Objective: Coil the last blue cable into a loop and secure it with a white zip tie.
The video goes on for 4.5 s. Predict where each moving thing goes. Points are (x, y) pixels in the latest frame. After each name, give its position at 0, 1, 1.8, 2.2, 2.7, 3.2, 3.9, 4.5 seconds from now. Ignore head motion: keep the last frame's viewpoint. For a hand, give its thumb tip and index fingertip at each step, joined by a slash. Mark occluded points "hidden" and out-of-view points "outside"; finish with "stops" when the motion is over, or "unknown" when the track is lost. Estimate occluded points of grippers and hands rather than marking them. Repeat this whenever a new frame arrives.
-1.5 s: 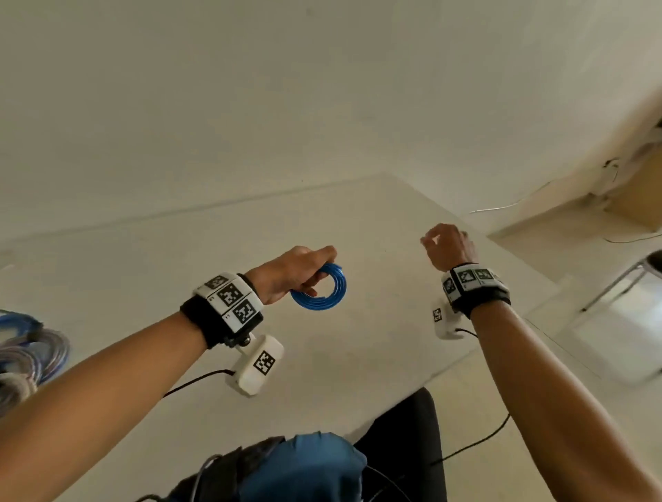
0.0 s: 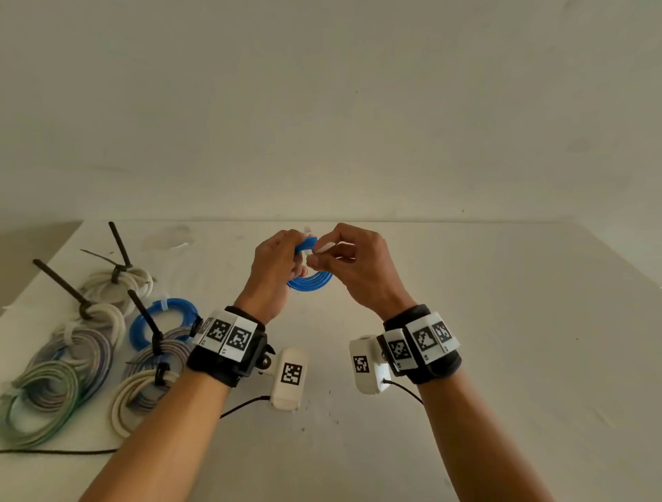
coiled blue cable: (308, 265) (305, 259) (299, 250) (321, 280) (264, 290) (217, 297) (158, 279) (116, 319)
white zip tie: (317, 249) (312, 247) (318, 240) (338, 251) (282, 239) (241, 231) (144, 251) (101, 282)
left hand: (303, 239)/(309, 248) (305, 231)/(308, 231) (315, 233)/(311, 240) (326, 261)/(324, 269) (285, 244)/(272, 268) (235, 247)/(219, 273) (173, 275)/(154, 250) (107, 310)/(111, 306)
right hand: (314, 257)/(322, 256) (323, 245)/(319, 267) (324, 232)/(313, 236) (348, 227)/(344, 231) (296, 209)/(292, 214) (257, 198)/(254, 203) (179, 215)/(171, 215) (144, 303)/(150, 307)

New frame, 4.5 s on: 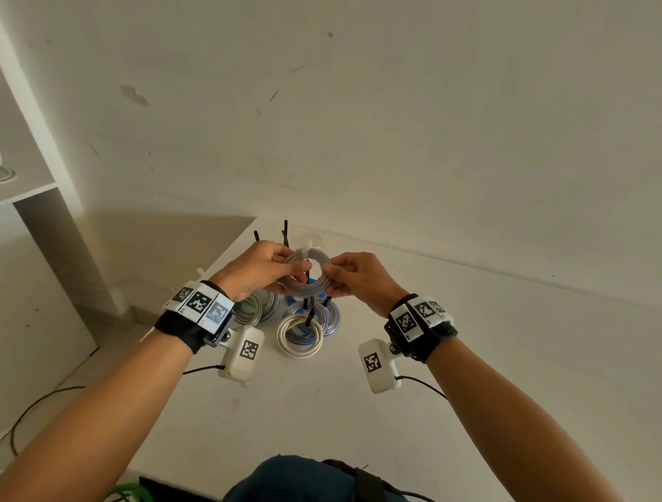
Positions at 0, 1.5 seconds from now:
coiled blue cable: (307, 272) (365, 313)
white zip tie: (307, 248) (368, 293)
left hand: (308, 265)/(305, 265) (352, 293)/(346, 279)
right hand: (325, 266)/(324, 271) (380, 310)/(380, 312)

